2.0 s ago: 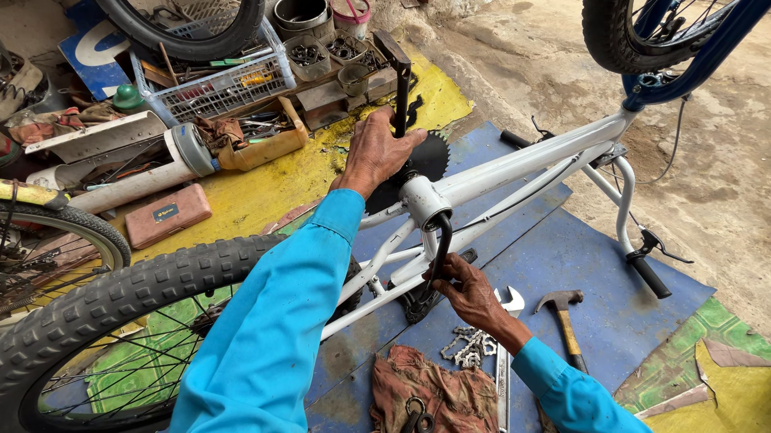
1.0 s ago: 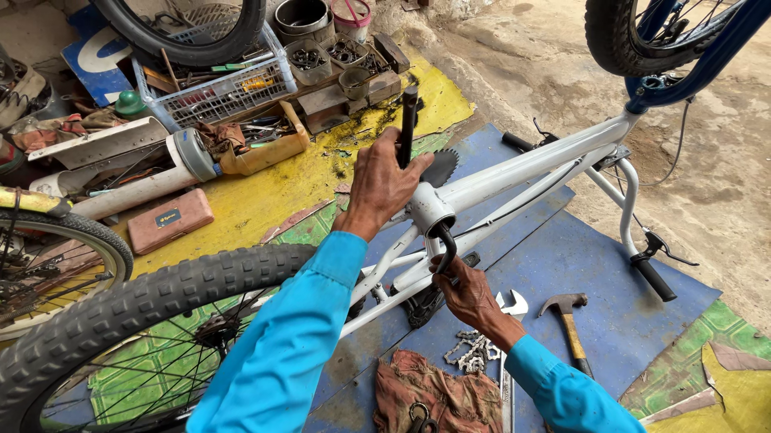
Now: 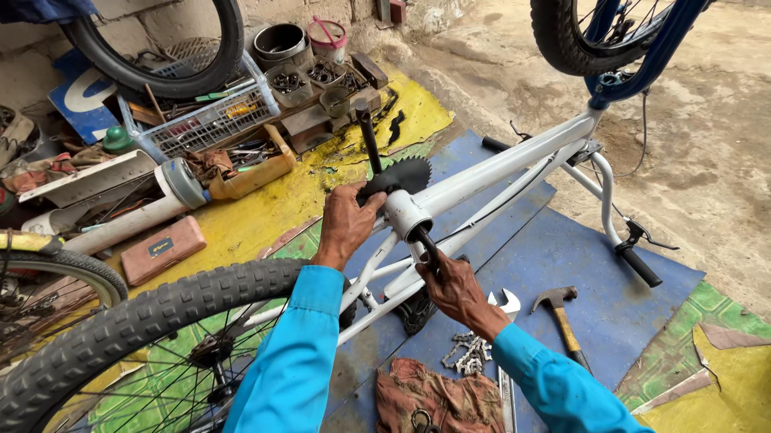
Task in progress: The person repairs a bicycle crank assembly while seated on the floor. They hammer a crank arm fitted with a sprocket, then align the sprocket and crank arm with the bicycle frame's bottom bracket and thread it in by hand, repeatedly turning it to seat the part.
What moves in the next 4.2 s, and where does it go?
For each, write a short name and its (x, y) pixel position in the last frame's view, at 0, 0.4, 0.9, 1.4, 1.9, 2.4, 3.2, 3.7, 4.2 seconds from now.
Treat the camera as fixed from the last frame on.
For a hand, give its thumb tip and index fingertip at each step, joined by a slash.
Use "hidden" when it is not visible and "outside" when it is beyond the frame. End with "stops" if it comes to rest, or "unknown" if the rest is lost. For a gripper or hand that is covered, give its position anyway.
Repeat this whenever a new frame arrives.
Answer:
black crank with sprocket: (404, 177) (408, 181) (414, 180) (429, 167) (406, 191) (388, 189) (386, 190) (397, 183) (382, 177)
left hand: (383, 197)/(376, 190) (392, 183)/(389, 184) (419, 180)/(416, 176) (427, 177)/(426, 175) (382, 212)/(384, 195) (384, 218)/(380, 209) (381, 213)/(377, 204) (384, 204)/(382, 194) (366, 197)/(363, 183)
right hand: (423, 266)/(423, 248) (411, 278)/(411, 278) (441, 293)/(442, 267) (454, 168)/(448, 156) (432, 176)/(431, 175) (415, 176)/(412, 170) (411, 177)/(407, 171) (436, 147)/(437, 122) (463, 285)/(468, 273)

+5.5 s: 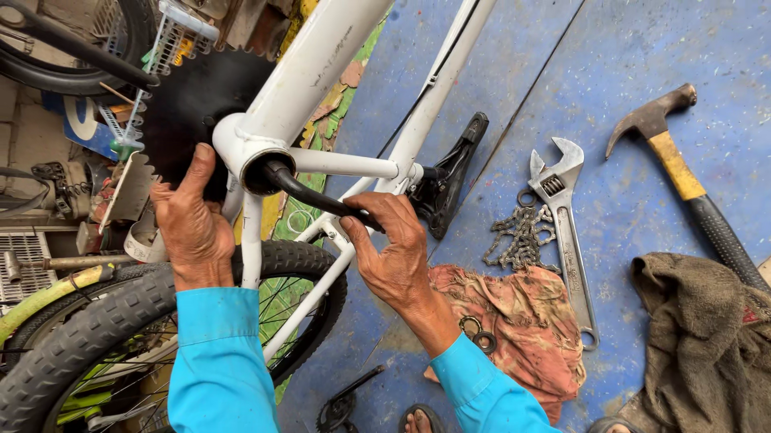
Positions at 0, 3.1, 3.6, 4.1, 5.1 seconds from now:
black crank with sprocket: (205, 108) hidden hidden (376, 113) (365, 110)
right hand: (345, 221)/(349, 204) (505, 318)/(506, 313) (485, 314)/(506, 314) (470, 317)/(486, 300) (472, 316)/(501, 305)

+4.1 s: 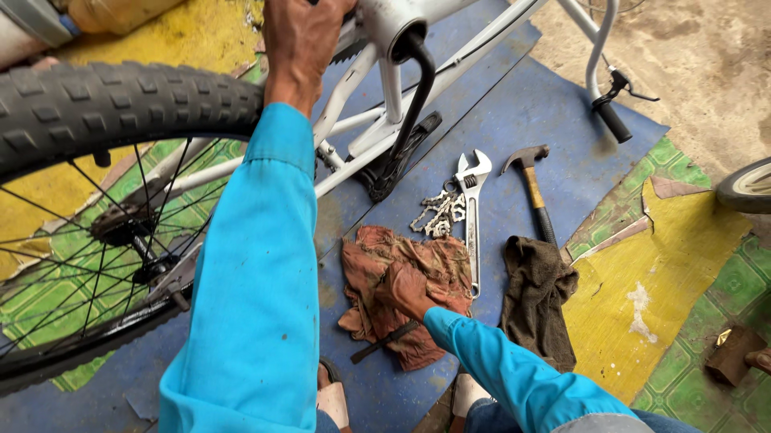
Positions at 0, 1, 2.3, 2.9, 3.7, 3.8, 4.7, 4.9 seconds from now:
black crank with sprocket: (422, 66) (415, 59) hidden (415, 58) outside stops
ball bearing ring: hidden hidden hidden hidden (403, 164) (404, 163) (394, 151) (394, 149)
right hand: (372, 284)/(388, 270) (376, 282)/(397, 277) (385, 296)/(392, 288) (381, 272)/(381, 271) (417, 158)/(415, 169) (416, 158)/(411, 167) (411, 149)/(399, 150) (412, 149)/(401, 150)

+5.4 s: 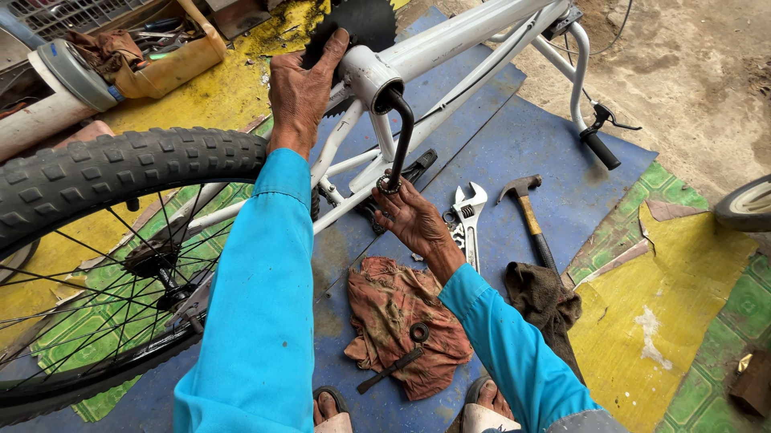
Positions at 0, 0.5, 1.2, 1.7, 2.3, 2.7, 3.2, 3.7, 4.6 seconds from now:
ball bearing ring: (388, 185) (392, 176) (400, 155) (405, 131) (400, 101) hidden hidden hidden hidden
left hand: (345, 42)/(338, 59) (345, 42)/(339, 63) (346, 42)/(343, 61) (346, 42)/(341, 61) (348, 42)/(341, 66) (347, 41)/(341, 67) (344, 43)/(339, 68) (345, 44)/(340, 71) (343, 46)/(331, 82)
right hand: (405, 187)/(391, 172) (410, 181)/(396, 169) (402, 167)/(409, 148) (402, 145)/(416, 125) (391, 118)/(414, 89) (382, 114)/(401, 83) (384, 115)/(400, 88) (391, 116)/(401, 96) (392, 115)/(400, 106)

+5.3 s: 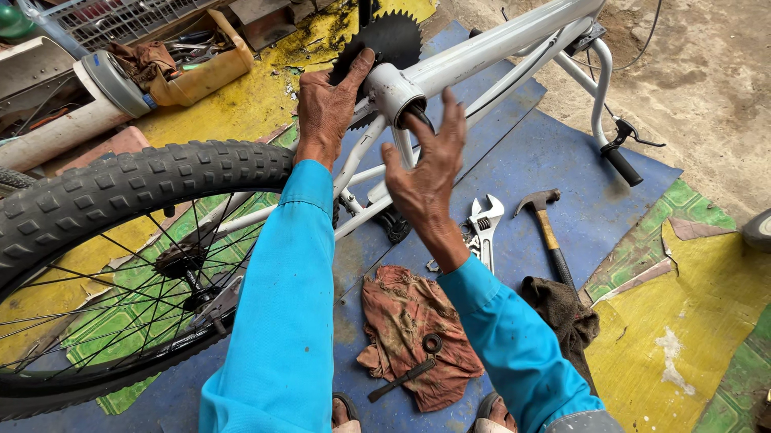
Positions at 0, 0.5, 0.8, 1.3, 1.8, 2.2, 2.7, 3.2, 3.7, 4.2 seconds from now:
black crank with sprocket: (385, 43) (386, 43) (385, 43) (384, 45) (376, 46) (371, 49) (353, 53) (345, 58) (358, 54) (404, 123)
left hand: (371, 61)/(364, 84) (371, 59)/(363, 84) (371, 60)/(359, 87) (368, 59)/(356, 88) (365, 63)/(351, 79) (360, 72)/(344, 65) (343, 79)/(296, 68) (335, 84)/(280, 71) (349, 80)/(339, 76) (364, 78)/(360, 61)
right hand: (389, 149)/(402, 122) (402, 143)/(416, 117) (413, 136)/(432, 112) (406, 132)/(422, 118) (402, 129)/(418, 120) (391, 133)/(413, 121) (402, 126)/(417, 105) (395, 132)/(404, 125) (417, 129)/(420, 123) (506, 273)/(511, 261)

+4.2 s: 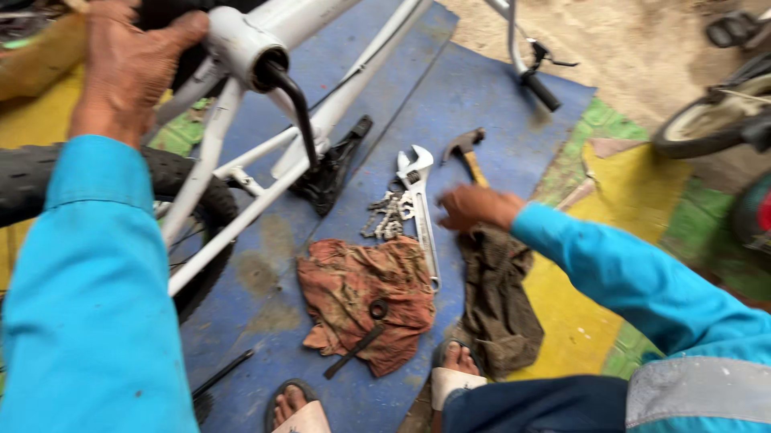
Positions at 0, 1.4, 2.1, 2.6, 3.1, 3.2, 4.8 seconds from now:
black crank with sprocket: (279, 78) (286, 79) (293, 87) (285, 83) (288, 85) (289, 84) hidden
dark threaded cone nut: (378, 309) (378, 309) (378, 309) (378, 309) (378, 309) (378, 309) (366, 320)
dark brown rag: (500, 295) (488, 308) (481, 306) (484, 315) (481, 314) (483, 316) (480, 287)
left hand: (206, 25)/(196, 3) (191, 37)/(173, 51) (169, 64)/(156, 68) (172, 60)/(163, 59) (168, 64)/(163, 59) (167, 65)/(163, 59) unknown
right hand: (440, 222)/(444, 208) (476, 263)/(482, 260) (473, 267)/(474, 261) (474, 255)/(484, 264) (476, 283)/(483, 277) (476, 276)/(485, 277) (381, 326)/(365, 308)

